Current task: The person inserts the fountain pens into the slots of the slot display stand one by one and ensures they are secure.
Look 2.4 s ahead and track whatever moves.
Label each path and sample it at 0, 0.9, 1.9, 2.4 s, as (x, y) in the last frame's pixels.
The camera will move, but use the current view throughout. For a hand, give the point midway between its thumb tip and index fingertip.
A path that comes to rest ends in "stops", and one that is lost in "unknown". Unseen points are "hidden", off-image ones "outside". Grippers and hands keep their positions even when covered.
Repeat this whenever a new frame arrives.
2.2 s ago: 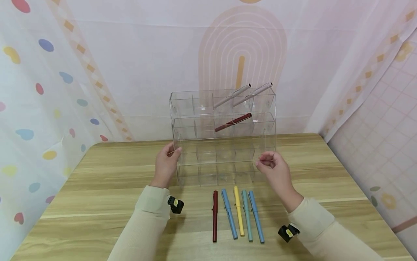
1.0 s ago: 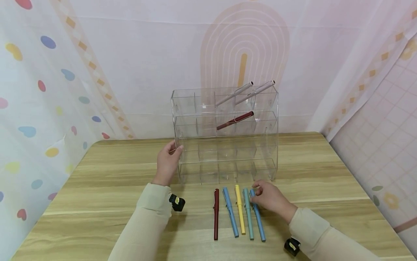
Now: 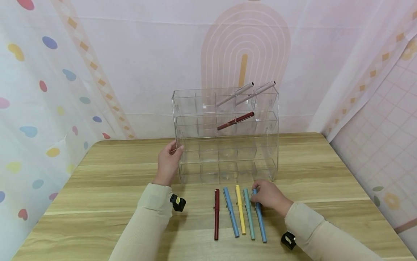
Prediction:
blue fountain pen: (260, 215) (264, 197) (279, 138) (283, 113)
right hand: (242, 195) (253, 173) (281, 121) (290, 102)

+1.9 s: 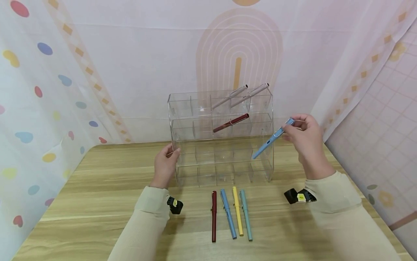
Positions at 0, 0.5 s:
blue fountain pen: (274, 138) (277, 114)
right hand: (275, 122) (283, 103)

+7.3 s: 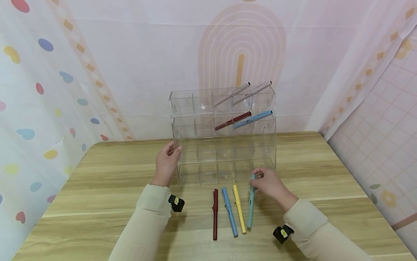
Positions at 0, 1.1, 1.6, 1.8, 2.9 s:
mint green fountain pen: (251, 202) (255, 159) (250, 145) (248, 140) (235, 141)
right hand: (241, 179) (257, 144) (257, 134) (255, 130) (238, 134)

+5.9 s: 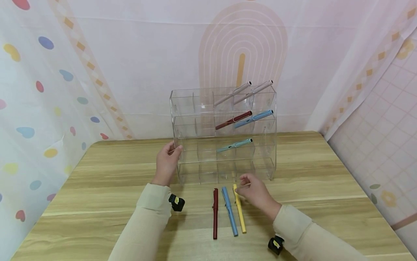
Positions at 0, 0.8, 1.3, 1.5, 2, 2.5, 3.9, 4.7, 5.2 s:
yellow fountain pen: (240, 209) (240, 209) (240, 209) (241, 209) (244, 207) (248, 193) (276, 137) (264, 138) (256, 141)
right hand: (228, 185) (223, 188) (224, 191) (224, 189) (228, 185) (239, 171) (283, 127) (269, 131) (259, 135)

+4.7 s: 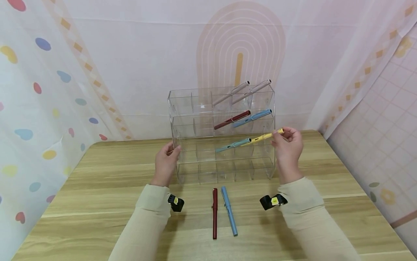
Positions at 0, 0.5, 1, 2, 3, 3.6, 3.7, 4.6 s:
yellow fountain pen: (263, 137) (255, 141) stops
right hand: (267, 130) (258, 135) (255, 136) (256, 139) (231, 178) (215, 189) (214, 189) (213, 193)

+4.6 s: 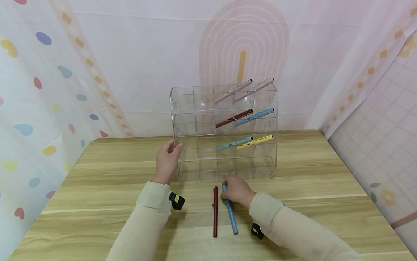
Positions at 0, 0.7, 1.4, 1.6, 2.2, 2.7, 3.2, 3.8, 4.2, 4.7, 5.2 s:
blue fountain pen: (230, 210) (233, 208) (238, 189) (241, 180) (246, 161) (247, 155) (238, 159) (235, 163) stops
right hand: (214, 192) (217, 186) (232, 166) (238, 160) (250, 149) (250, 149) (241, 153) (236, 157) (236, 159) (237, 161) (237, 163)

